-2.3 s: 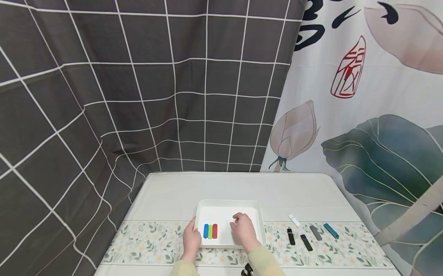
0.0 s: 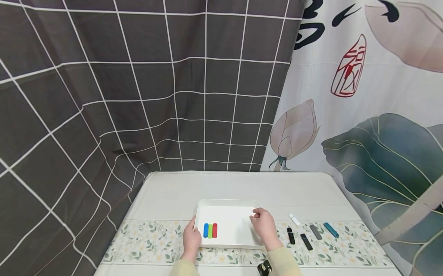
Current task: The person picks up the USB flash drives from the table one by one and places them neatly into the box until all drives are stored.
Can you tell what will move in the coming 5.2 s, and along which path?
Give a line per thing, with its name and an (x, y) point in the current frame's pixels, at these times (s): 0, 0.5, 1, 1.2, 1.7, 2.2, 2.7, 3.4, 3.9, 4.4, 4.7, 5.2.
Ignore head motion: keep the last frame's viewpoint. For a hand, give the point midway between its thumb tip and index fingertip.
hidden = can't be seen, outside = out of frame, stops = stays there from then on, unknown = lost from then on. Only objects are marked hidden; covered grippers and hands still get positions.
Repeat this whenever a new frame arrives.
right hand: (256, 216) (260, 216) (265, 215) (268, 215) (273, 217) (279, 220) (286, 222) (292, 227) (293, 229) (291, 235) stops

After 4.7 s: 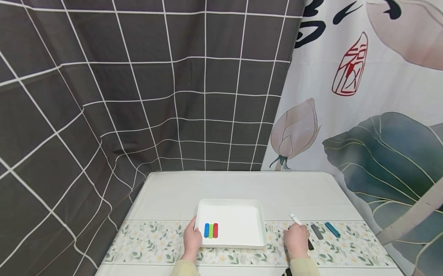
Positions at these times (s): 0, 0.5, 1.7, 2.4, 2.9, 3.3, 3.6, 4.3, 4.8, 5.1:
black USB flash drive with a light mark: hidden hidden (290, 230) (289, 228) (289, 227) (288, 226) (287, 225) (285, 223) stops
right hand: (292, 234) (294, 235) (296, 236) (295, 234) (294, 233) (293, 232) (293, 230) (290, 228) stops

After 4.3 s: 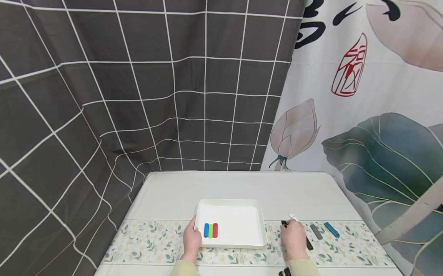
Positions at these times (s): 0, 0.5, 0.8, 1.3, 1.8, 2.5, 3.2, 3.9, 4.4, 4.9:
black USB flash drive with a light mark: (284, 223) (283, 222) (282, 221) (279, 220) (275, 219) (268, 219) (263, 217) (259, 217) (254, 217) (250, 218)
right hand: (290, 228) (288, 227) (287, 226) (284, 224) (280, 224) (273, 222) (268, 221) (262, 221) (258, 222) (253, 222)

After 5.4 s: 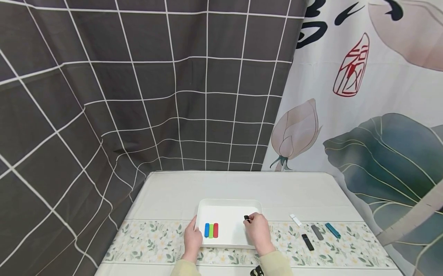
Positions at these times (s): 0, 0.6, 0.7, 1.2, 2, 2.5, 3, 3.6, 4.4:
black USB flash drive with a light mark: (247, 219) (242, 219) (241, 219) (237, 220) (231, 222) (229, 224) (226, 225) (224, 225) (221, 229)
right hand: (250, 223) (245, 222) (244, 223) (239, 224) (233, 227) (231, 228) (229, 229) (226, 230) (223, 230)

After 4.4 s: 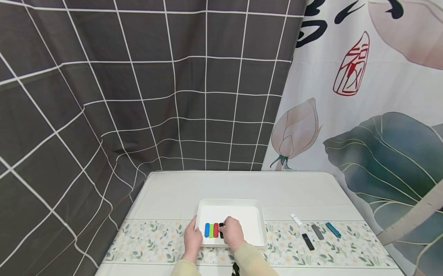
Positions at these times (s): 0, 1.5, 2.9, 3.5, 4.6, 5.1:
right hand: (224, 229) (226, 226) (241, 220) (250, 218) (270, 216) (277, 219)

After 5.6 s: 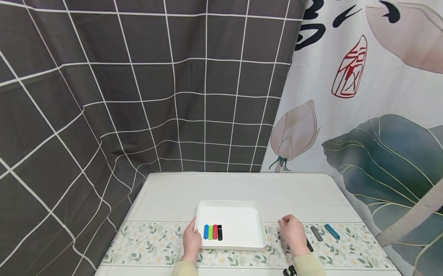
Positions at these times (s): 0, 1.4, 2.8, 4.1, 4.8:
black USB flash drive: (309, 246) hidden hidden (303, 233) (299, 229)
right hand: (286, 223) (305, 233) (307, 240) (308, 240) (304, 233)

